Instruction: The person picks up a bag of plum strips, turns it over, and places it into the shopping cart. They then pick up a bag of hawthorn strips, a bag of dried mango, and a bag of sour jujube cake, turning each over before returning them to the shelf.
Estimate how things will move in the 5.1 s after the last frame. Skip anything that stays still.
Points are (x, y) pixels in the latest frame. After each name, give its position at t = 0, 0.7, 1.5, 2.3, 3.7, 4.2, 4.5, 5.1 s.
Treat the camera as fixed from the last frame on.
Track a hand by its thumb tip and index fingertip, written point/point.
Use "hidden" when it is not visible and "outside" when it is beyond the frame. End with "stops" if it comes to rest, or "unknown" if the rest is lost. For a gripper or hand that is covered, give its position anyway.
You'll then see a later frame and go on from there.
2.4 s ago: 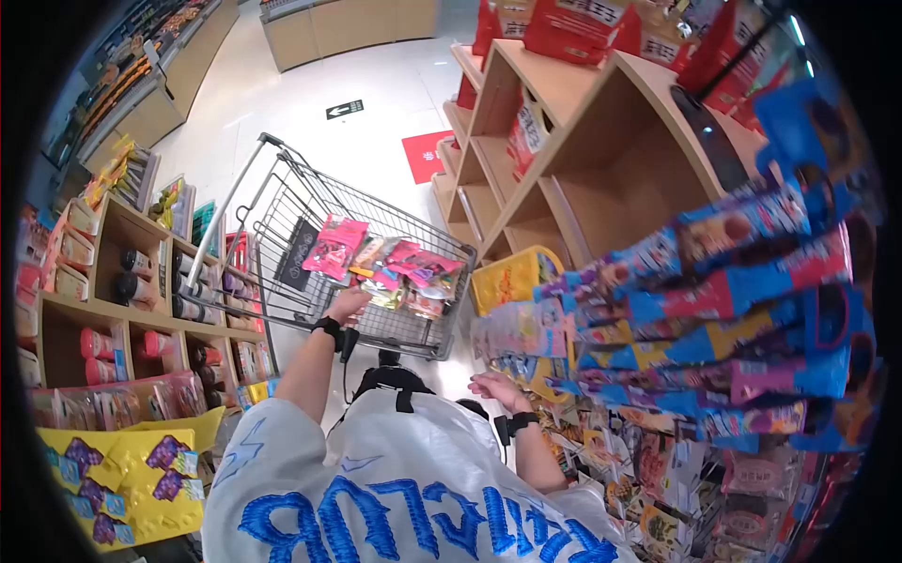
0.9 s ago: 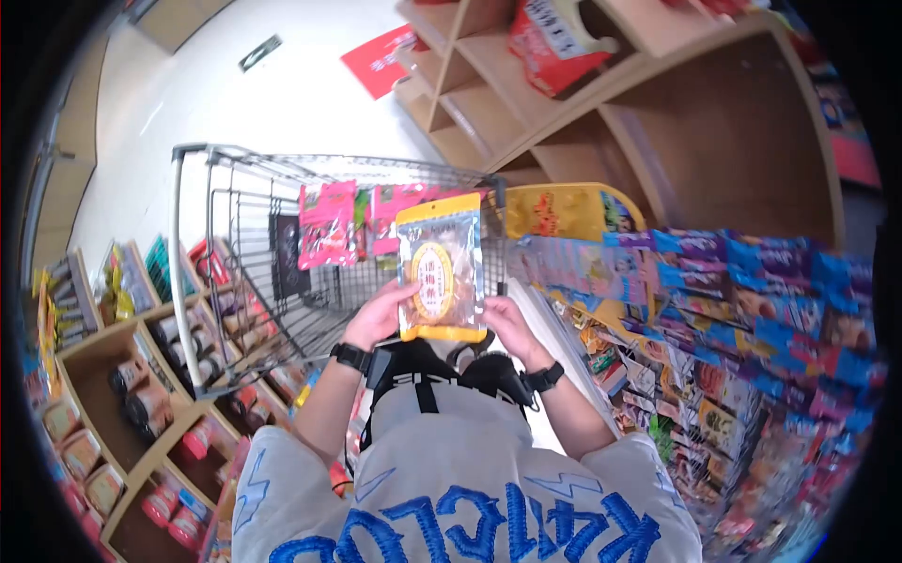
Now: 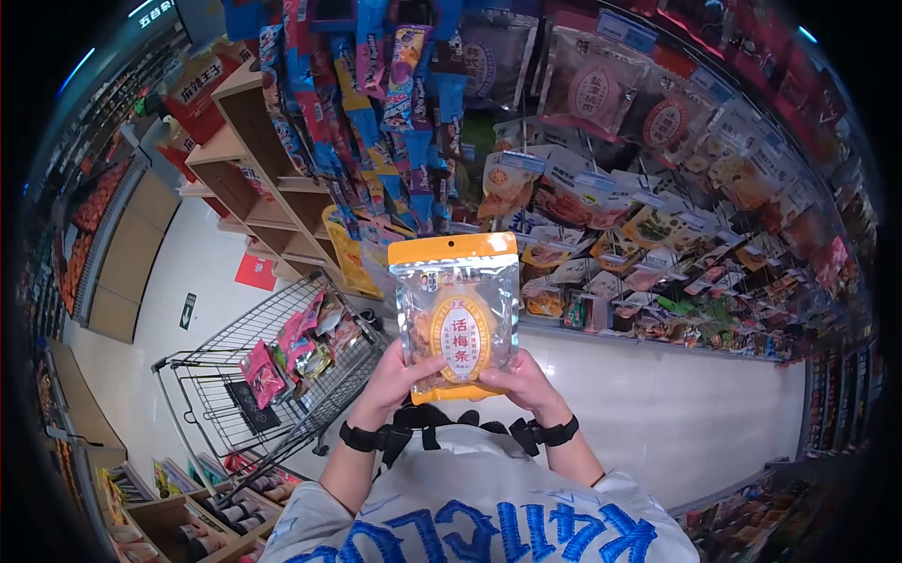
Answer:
clear and orange bag of plum strips: (457, 318) (457, 256) (527, 254) (491, 271) (518, 255) (493, 261) (526, 252) (518, 279)
left hand: (442, 361)/(443, 335) (434, 333)/(428, 279) (478, 311)/(460, 255) (482, 306)/(500, 296) (507, 319)/(486, 270) (422, 295)/(495, 285) (455, 275)/(477, 268) (480, 304)/(477, 289)
right hand: (484, 372)/(473, 353) (473, 314)/(467, 291) (534, 306)/(528, 288) (558, 326)/(566, 289) (527, 327)/(527, 289) (538, 311)/(541, 277) (558, 298)/(568, 273) (560, 306)/(563, 287)

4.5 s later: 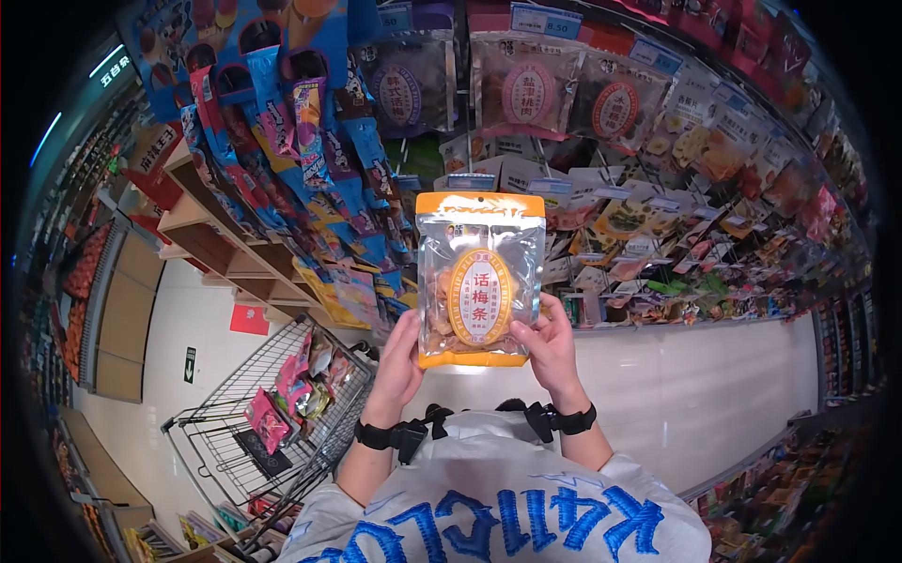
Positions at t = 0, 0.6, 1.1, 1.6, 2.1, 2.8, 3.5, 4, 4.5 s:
clear and orange bag of plum strips: (479, 280) (478, 309) (497, 340) (531, 294) (564, 310) (511, 240) (485, 52) outside outside
left hand: (408, 318)/(431, 306) (440, 341)/(435, 326) (446, 340)/(442, 318) (475, 331)/(473, 314) (493, 328)/(502, 309) (467, 326)/(450, 272) (459, 174)/(401, 114) outside outside
right hand: (516, 326)/(525, 295) (522, 332)/(522, 311) (524, 336)/(524, 319) (561, 324)/(562, 293) (609, 319)/(582, 300) (540, 320)/(536, 275) (533, 188)/(529, 123) outside unknown

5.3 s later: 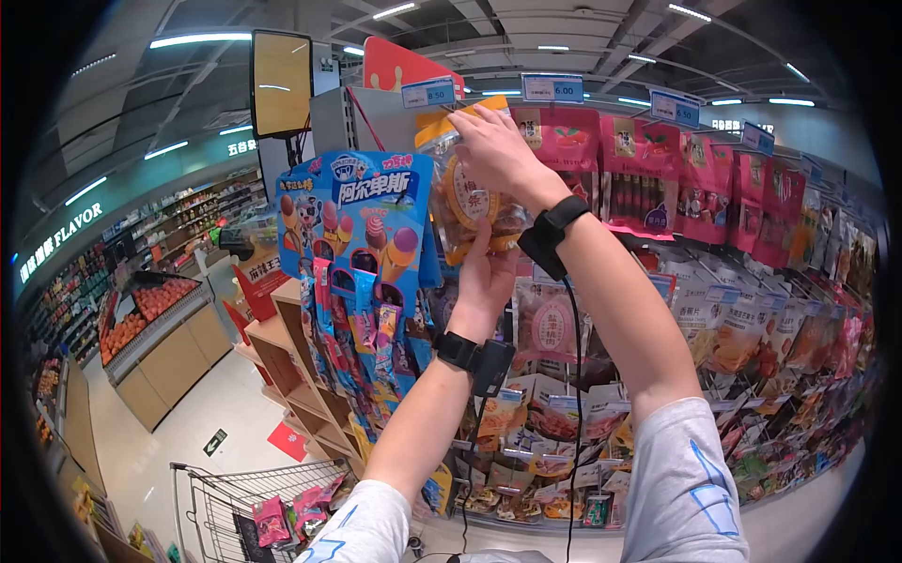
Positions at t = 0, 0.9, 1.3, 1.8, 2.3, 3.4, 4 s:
clear and orange bag of plum strips: (472, 183) (456, 168) (460, 168) (456, 177) (470, 198) stops
left hand: (480, 218)/(487, 209) (462, 202)/(466, 192) (458, 201)/(469, 195) (476, 220)/(488, 212) (498, 388)/(506, 380) outside/(306, 558) (258, 561)/(262, 558)
right hand: (467, 145)/(454, 113) (467, 107)/(440, 73) (481, 149)/(491, 104) (480, 202)/(489, 198) (529, 392)/(518, 375) outside (307, 559)/(306, 556)

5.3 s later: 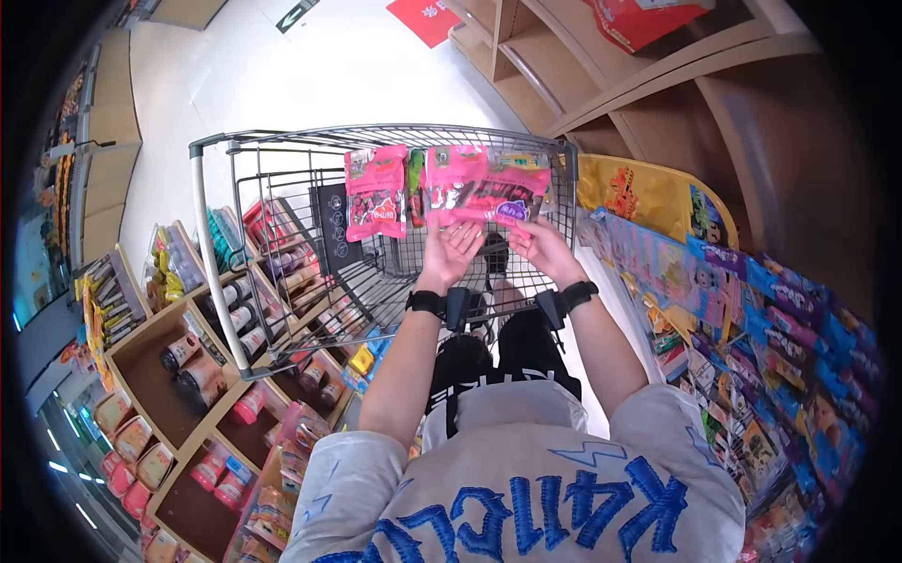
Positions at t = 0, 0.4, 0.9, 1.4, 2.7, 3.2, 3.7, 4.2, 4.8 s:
pink bag of hawthorn strips with purple label: (496, 196) (486, 291) (554, 430) (625, 518) (710, 528) (714, 517) (716, 517) (730, 524) (719, 527)
left hand: (437, 212)/(465, 219) (440, 321)/(449, 294) (526, 464)/(541, 444) (596, 560)/(612, 547) outside/(695, 554) (694, 555)/(703, 542) (701, 554)/(712, 543) outside/(713, 557) (701, 559)/(708, 551)
right hand: (521, 223)/(520, 217) (520, 365)/(515, 344) (540, 508)/(547, 490) (598, 562)/(606, 552) outside/(686, 556) (688, 559)/(705, 555) (691, 555)/(702, 545) (700, 556)/(708, 548) (699, 562)/(714, 562)

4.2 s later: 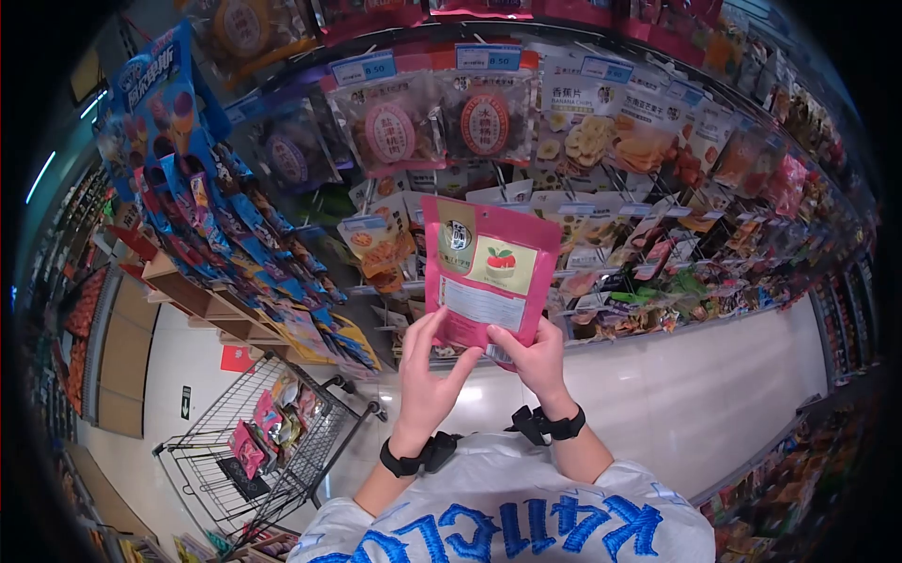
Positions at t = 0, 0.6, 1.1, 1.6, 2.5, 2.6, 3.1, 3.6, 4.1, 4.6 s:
pink bag of hawthorn strips with purple label: (486, 279) (458, 307) (480, 318) (485, 352) (477, 321) (479, 336) (473, 317) (449, 320) (423, 342) (418, 196)
left hand: (479, 358)/(444, 310) (451, 336)/(450, 322) (469, 353)/(459, 329) (460, 355)/(453, 338) (453, 347)/(439, 306) (436, 337)/(447, 322) (382, 319)/(437, 325) (371, 311)/(424, 321) (366, 315)/(400, 323) (390, 261)/(384, 223)
right hand: (493, 333)/(495, 317) (515, 330)/(531, 289) (509, 340)/(505, 328) (508, 355)/(503, 326) (511, 336)/(505, 313) (523, 326)/(506, 319) (560, 301)/(495, 321) (533, 301)/(482, 312) (475, 339)/(462, 325) (484, 246)/(475, 218)

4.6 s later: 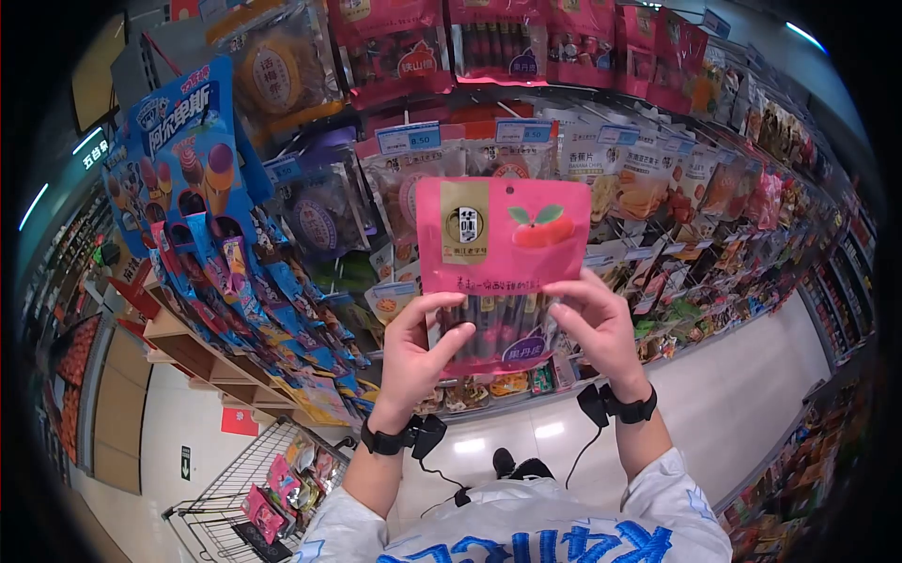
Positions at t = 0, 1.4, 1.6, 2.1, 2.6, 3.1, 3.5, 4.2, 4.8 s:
pink bag of hawthorn strips with purple label: (500, 274) (549, 20) (552, 23) (553, 31) (534, 36) (524, 39) (524, 39) hidden hidden
left hand: (469, 333)/(460, 298) (535, 33)/(515, 3) (536, 33)/(515, 5) (536, 37)/(514, 9) (525, 54)/(510, 27) (534, 219)/(520, 179) (422, 402)/(412, 387) outside outside
right hand: (556, 314)/(547, 290) outside outside (577, 4)/outside (562, 54)/(575, 29) (560, 211)/(557, 175) (444, 405)/(429, 390) outside outside/(288, 561)

